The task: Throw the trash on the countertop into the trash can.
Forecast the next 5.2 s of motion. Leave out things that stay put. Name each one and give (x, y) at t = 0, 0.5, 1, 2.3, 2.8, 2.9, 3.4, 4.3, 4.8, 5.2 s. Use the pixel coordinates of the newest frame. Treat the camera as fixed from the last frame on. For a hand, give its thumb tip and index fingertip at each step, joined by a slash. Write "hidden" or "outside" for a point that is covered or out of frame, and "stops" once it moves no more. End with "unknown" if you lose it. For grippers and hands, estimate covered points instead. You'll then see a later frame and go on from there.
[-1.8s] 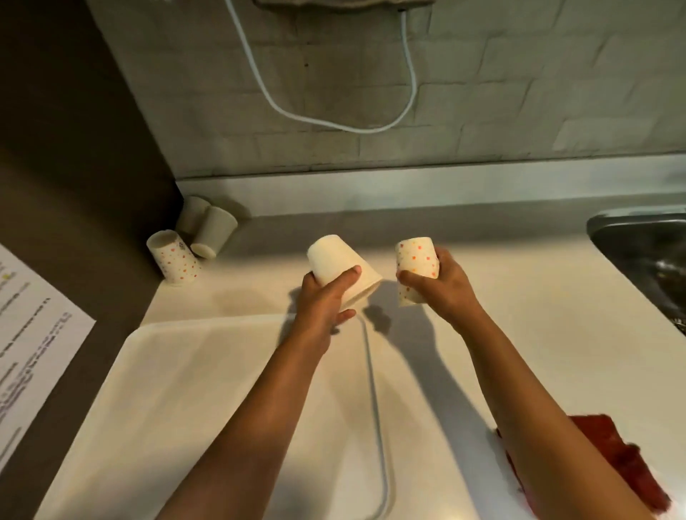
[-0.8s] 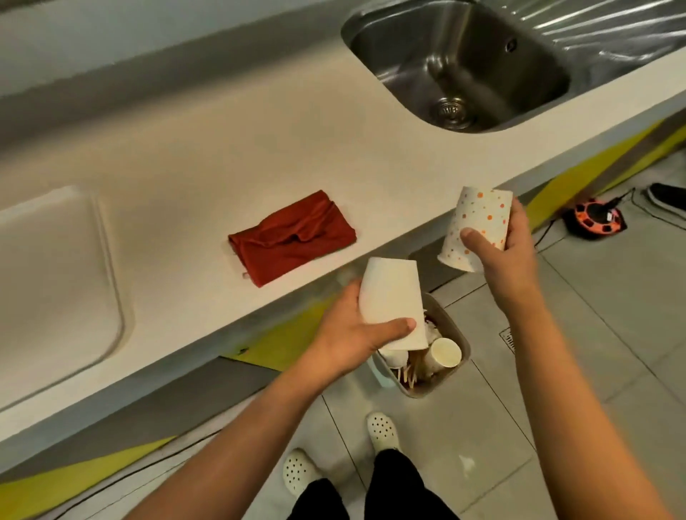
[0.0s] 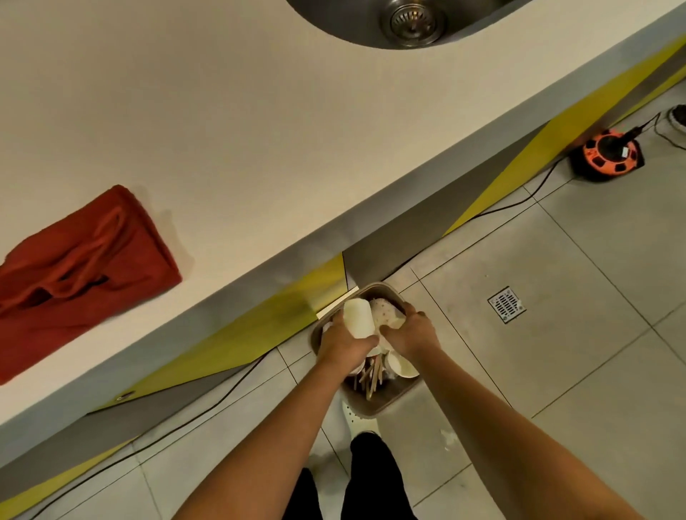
plain white paper cup: (359, 321) (368, 337) (358, 331) stops
left hand: (377, 336)/(346, 310) (359, 335)/(350, 319) (294, 389)/(298, 359) outside outside outside outside outside outside outside
right hand: (382, 328)/(401, 304) (393, 332)/(398, 313) (326, 365)/(330, 344) outside outside outside outside outside outside outside

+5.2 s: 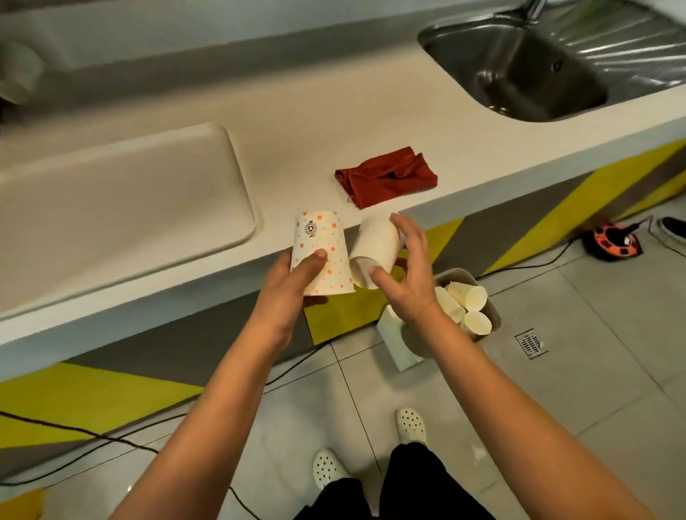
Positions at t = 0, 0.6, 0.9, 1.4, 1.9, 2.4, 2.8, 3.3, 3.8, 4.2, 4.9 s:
polka-dot paper cup with logo: (322, 253) (444, 327) (456, 334) (451, 322) (447, 326) (449, 327) (448, 333) stops
plain white paper cup: (374, 251) (484, 323) (487, 327) (476, 325) (468, 324) (467, 326) (475, 323) hidden hidden hidden hidden
left hand: (327, 255)/(325, 245) (449, 324)/(431, 325) (463, 328)/(441, 329) (467, 328)/(438, 315) (466, 337)/(443, 317) (465, 336)/(445, 321) (456, 331)/(443, 325) (451, 304)/(447, 295) (352, 234)/(352, 219) (205, 178)/(208, 164) (78, 86)/(56, 73)
right hand: (375, 266)/(393, 221) (478, 336)/(489, 304) (481, 337)/(488, 306) (474, 333)/(478, 309) (474, 329)/(473, 316) (474, 325)/(475, 319) (478, 329)/(481, 317) (465, 306)/(464, 295) (375, 223)/(375, 207) (254, 187)/(250, 169) (164, 99)/(165, 90)

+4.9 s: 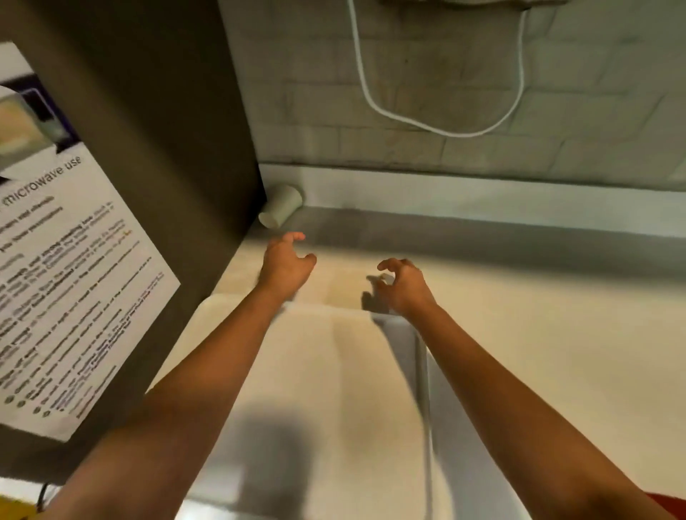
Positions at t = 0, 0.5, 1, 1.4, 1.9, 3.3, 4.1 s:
plain white paper cup: (280, 207) (291, 204) (294, 200) (364, 235) (440, 472) outside outside
left hand: (313, 254)/(303, 235) (305, 226)/(279, 196) (296, 214)/(275, 201) (361, 247)/(349, 241) (425, 493)/(415, 454) outside outside
right hand: (375, 279)/(379, 266) (377, 262)/(384, 247) (377, 263)/(384, 247) (415, 284)/(412, 272) (480, 496)/(476, 462) outside outside

